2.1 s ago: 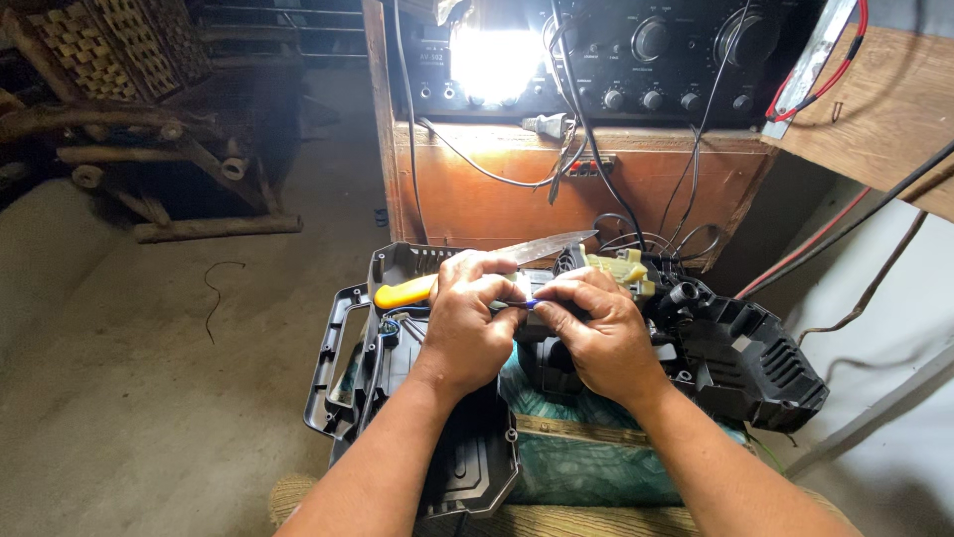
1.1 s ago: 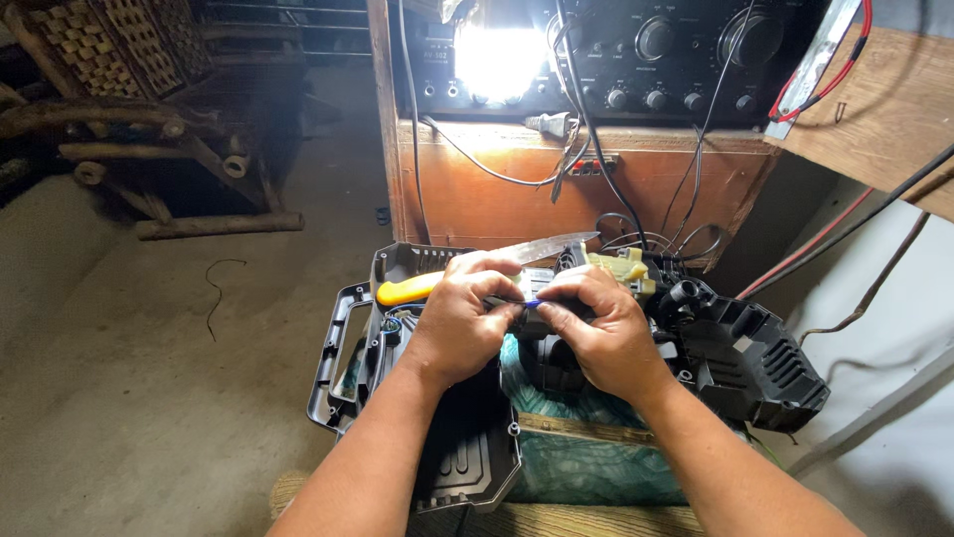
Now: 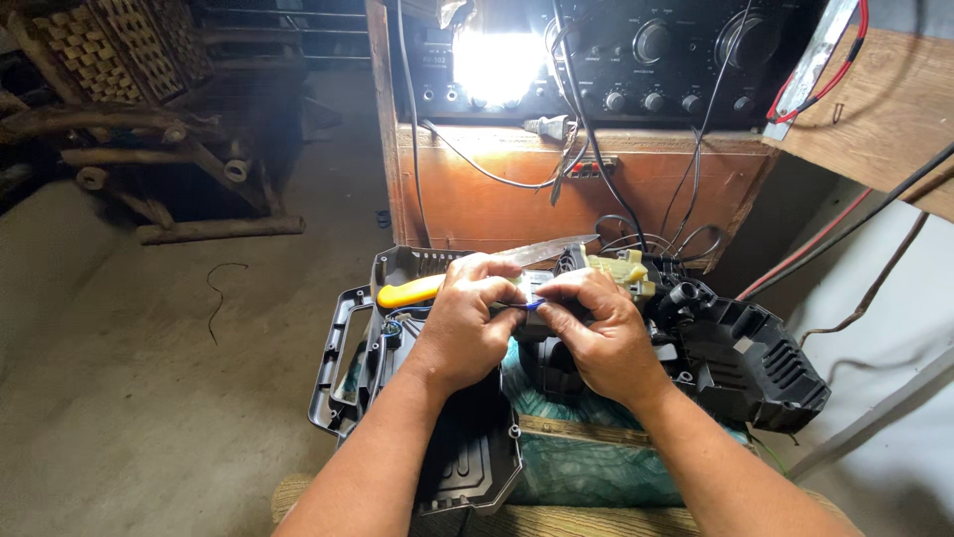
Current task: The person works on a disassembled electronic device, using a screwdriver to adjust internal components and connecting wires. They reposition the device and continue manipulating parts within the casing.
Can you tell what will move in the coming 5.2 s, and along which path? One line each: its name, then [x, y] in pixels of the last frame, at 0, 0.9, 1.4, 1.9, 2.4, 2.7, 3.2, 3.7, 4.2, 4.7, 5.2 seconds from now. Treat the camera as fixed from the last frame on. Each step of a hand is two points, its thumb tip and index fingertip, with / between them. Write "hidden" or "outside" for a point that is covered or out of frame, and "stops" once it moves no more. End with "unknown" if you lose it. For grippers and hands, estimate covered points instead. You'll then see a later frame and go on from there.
motor and pump assembly: [581, 267] [577, 285] [580, 286] [582, 281] [581, 280] [583, 285] [583, 285] [574, 287] [586, 286] [595, 285] [600, 279]
black vented casing half: [726, 365] [726, 365] [726, 365] [726, 365] [726, 365] [726, 365] [726, 365] [726, 365] [726, 365] [707, 368] [712, 365]
left hand: [521, 317]/[522, 307] [435, 272]/[444, 265] [461, 218]/[473, 225] [499, 281]/[495, 261] [487, 266]/[492, 260] [394, 197]/[415, 201] [431, 224]/[449, 232] [522, 275]/[483, 273] [524, 282]/[490, 263] [592, 339]/[553, 260] [572, 343]/[560, 265]
right hand: [542, 311]/[541, 300] [612, 358]/[616, 308] [693, 288]/[703, 270] [702, 292]/[680, 286] [705, 290]/[685, 280] [745, 275]/[727, 265] [714, 297]/[706, 292] [689, 280]/[655, 294] [691, 259]/[662, 284] [730, 326]/[759, 314] [744, 330]/[749, 317]

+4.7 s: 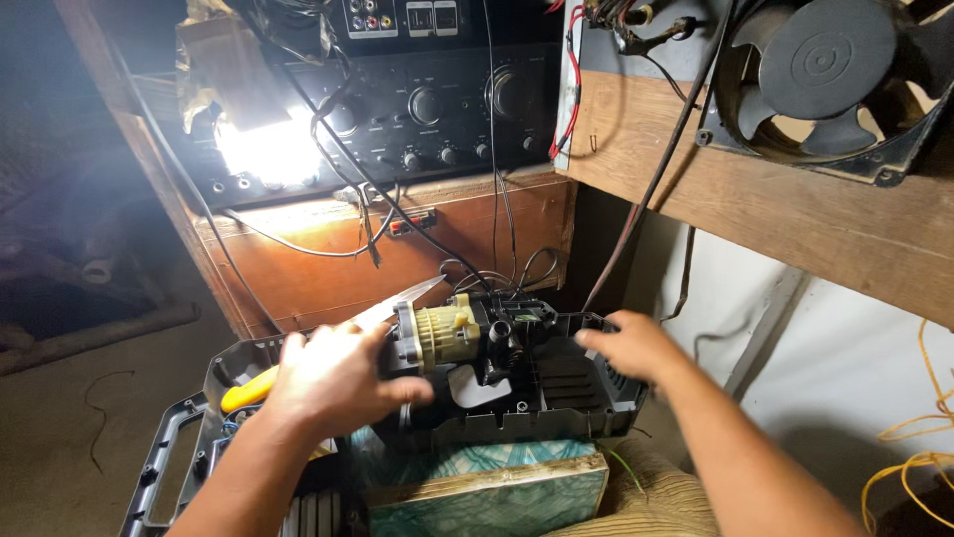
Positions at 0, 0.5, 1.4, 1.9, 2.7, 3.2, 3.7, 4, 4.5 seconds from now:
yellow-handled knife: [362, 322] [362, 322] [362, 322] [362, 322] [337, 322] [377, 253] [513, 262] [506, 297] [438, 315]
black vented casing half: [555, 385] [559, 381] [559, 388] [510, 411] stops
left hand: [423, 395]/[382, 323] [407, 403]/[388, 327] [313, 296]/[315, 290] [253, 350]/[258, 338] [255, 317]/[254, 310] [229, 253]/[235, 236] [257, 331]/[251, 313] [270, 395]/[282, 374] [277, 404]/[282, 397]
right hand: [580, 335]/[610, 315] [592, 336]/[598, 321] [597, 338]/[630, 314] [506, 316]/[526, 284] [470, 321]/[499, 280] [414, 281]/[411, 244] [565, 271]/[567, 265] [558, 303]/[557, 295] [507, 285]/[512, 263]

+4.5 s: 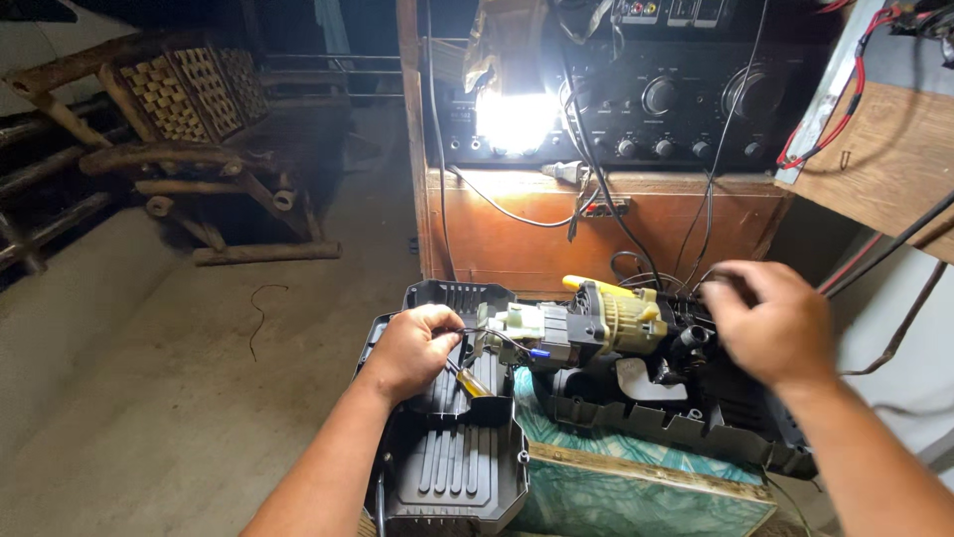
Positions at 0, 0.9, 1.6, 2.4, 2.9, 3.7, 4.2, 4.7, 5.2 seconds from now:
yellow-handled screwdriver: [464, 379] [464, 379] [464, 379] [464, 379] [464, 379] [464, 379] [464, 379] [479, 388] [481, 389]
wire with blue connector: [538, 354] hidden hidden hidden hidden [517, 398] stops
left hand: [458, 337]/[461, 333] [473, 343]/[474, 338] [459, 373]/[467, 355] [474, 361]/[474, 362] [461, 340]/[456, 340] [411, 391]/[439, 368] [454, 384]/[460, 381] [473, 382]/[477, 381] [470, 383]/[476, 383]
right hand: [710, 286]/[719, 266] [507, 351]/[501, 334] [494, 366]/[493, 355] [502, 369]/[496, 353] [503, 370]/[498, 354] [530, 339]/[514, 330] stops

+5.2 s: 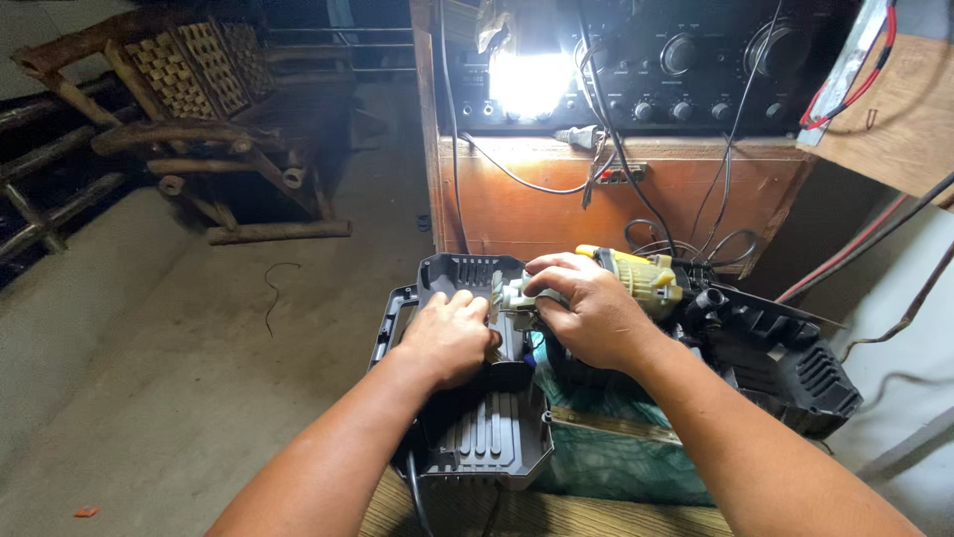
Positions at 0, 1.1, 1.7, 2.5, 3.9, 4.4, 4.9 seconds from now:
yellow-handled screwdriver: [492, 354] [504, 340] hidden hidden [522, 201] [687, 197] [813, 273]
motor and pump assembly: [619, 282] [626, 274] [627, 274] [626, 273] [652, 268] [652, 268] [642, 269]
left hand: [481, 348]/[487, 348] [484, 348]/[498, 341] [488, 341]/[496, 340] [485, 349]/[508, 350] [540, 205]/[531, 193] [595, 254]/[590, 194] [573, 334]/[583, 253]
right hand: [536, 305]/[530, 294] [540, 301]/[533, 291] [541, 303]/[533, 292] [539, 304]/[531, 294] [536, 264]/[538, 218] [671, 214]/[679, 181] [793, 278]/[799, 277]

